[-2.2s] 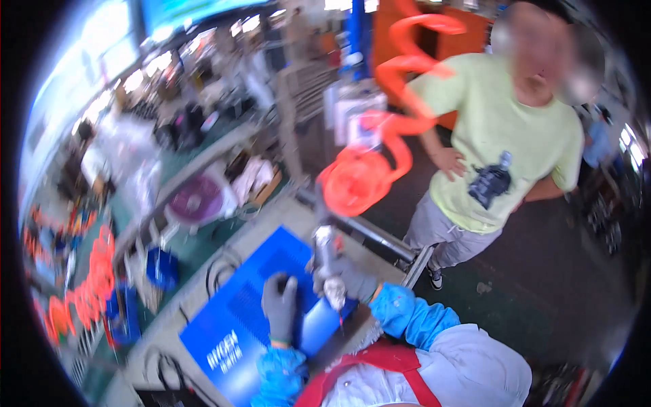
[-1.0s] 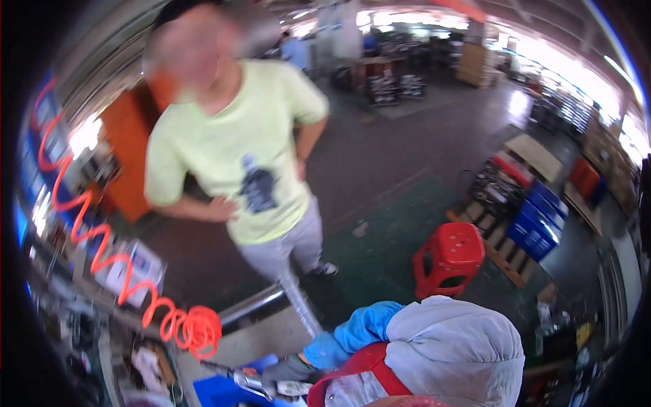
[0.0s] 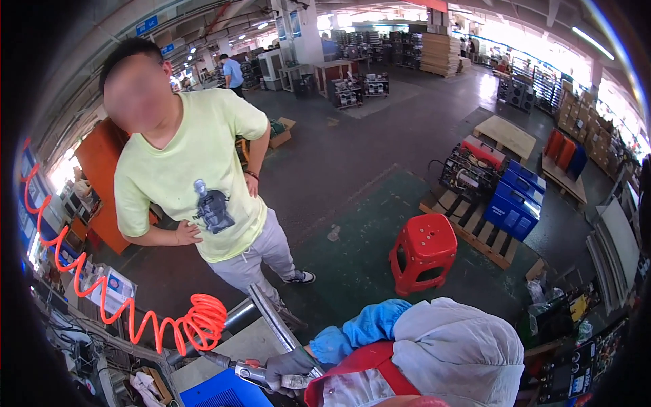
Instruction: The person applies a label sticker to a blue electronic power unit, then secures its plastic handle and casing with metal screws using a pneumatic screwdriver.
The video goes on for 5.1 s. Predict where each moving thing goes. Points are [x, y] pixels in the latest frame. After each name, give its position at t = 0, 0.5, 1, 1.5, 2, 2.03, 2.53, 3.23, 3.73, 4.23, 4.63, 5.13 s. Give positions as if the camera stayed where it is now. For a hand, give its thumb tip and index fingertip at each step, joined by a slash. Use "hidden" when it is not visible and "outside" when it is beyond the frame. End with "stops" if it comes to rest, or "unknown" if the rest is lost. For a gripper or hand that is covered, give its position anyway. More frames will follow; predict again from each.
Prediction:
silver pneumatic screwdriver: [256, 373] [263, 371] [261, 394] [255, 392] [254, 401] [252, 400] [252, 405] [253, 404] [252, 404] [226, 391] [145, 360] [140, 353]
left hand: [223, 406]/outside outside outside unknown
right hand: [275, 388]/[272, 391] [282, 388]/[280, 391] [277, 401]/[277, 406] [267, 398]/[270, 405] outside outside outside outside outside [238, 400]/[242, 404] [158, 383]/[150, 379] [149, 374]/[140, 367]

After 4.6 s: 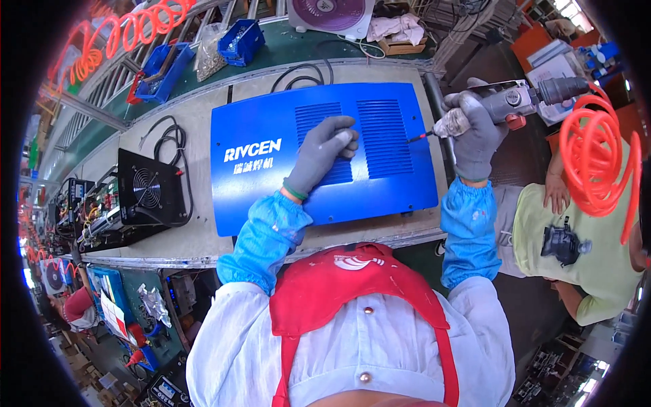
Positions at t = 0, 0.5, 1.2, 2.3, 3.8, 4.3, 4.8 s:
silver pneumatic screwdriver: [500, 106] [495, 88] [497, 86] hidden [539, 177] [509, 227] [500, 222]
left hand: [348, 133]/[353, 122] [340, 127]/[348, 120] [344, 122]/[351, 115] [407, 132]/[404, 112] [424, 150]/[432, 151] [374, 155]/[379, 176] [374, 155]/[381, 177]
right hand: [467, 100]/[467, 84] [466, 80]/[473, 69] [463, 87]/[468, 71] [464, 74]/[472, 70] [525, 167]/[529, 131] [488, 221]/[499, 183] [470, 217]/[482, 181]

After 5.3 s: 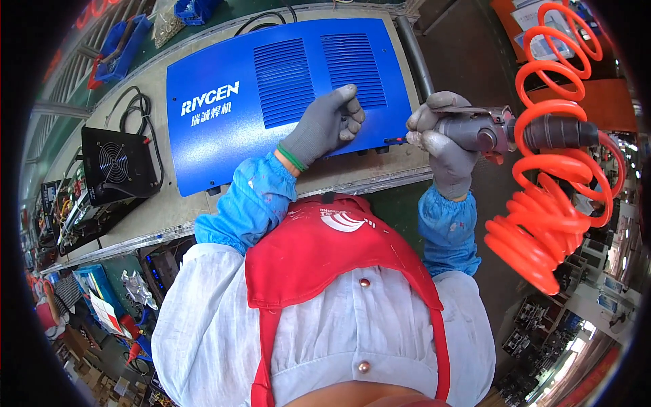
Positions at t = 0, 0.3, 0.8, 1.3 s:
silver pneumatic screwdriver: [478, 132] [480, 132] [495, 150] [517, 185]
left hand: [350, 86]/[353, 106] [379, 138]/[377, 125] [386, 146]/[386, 137] [386, 148]/[388, 142]
right hand: [425, 140]/[431, 101] [436, 135]/[439, 89] [451, 145]/[462, 98] [482, 179]/[508, 117]

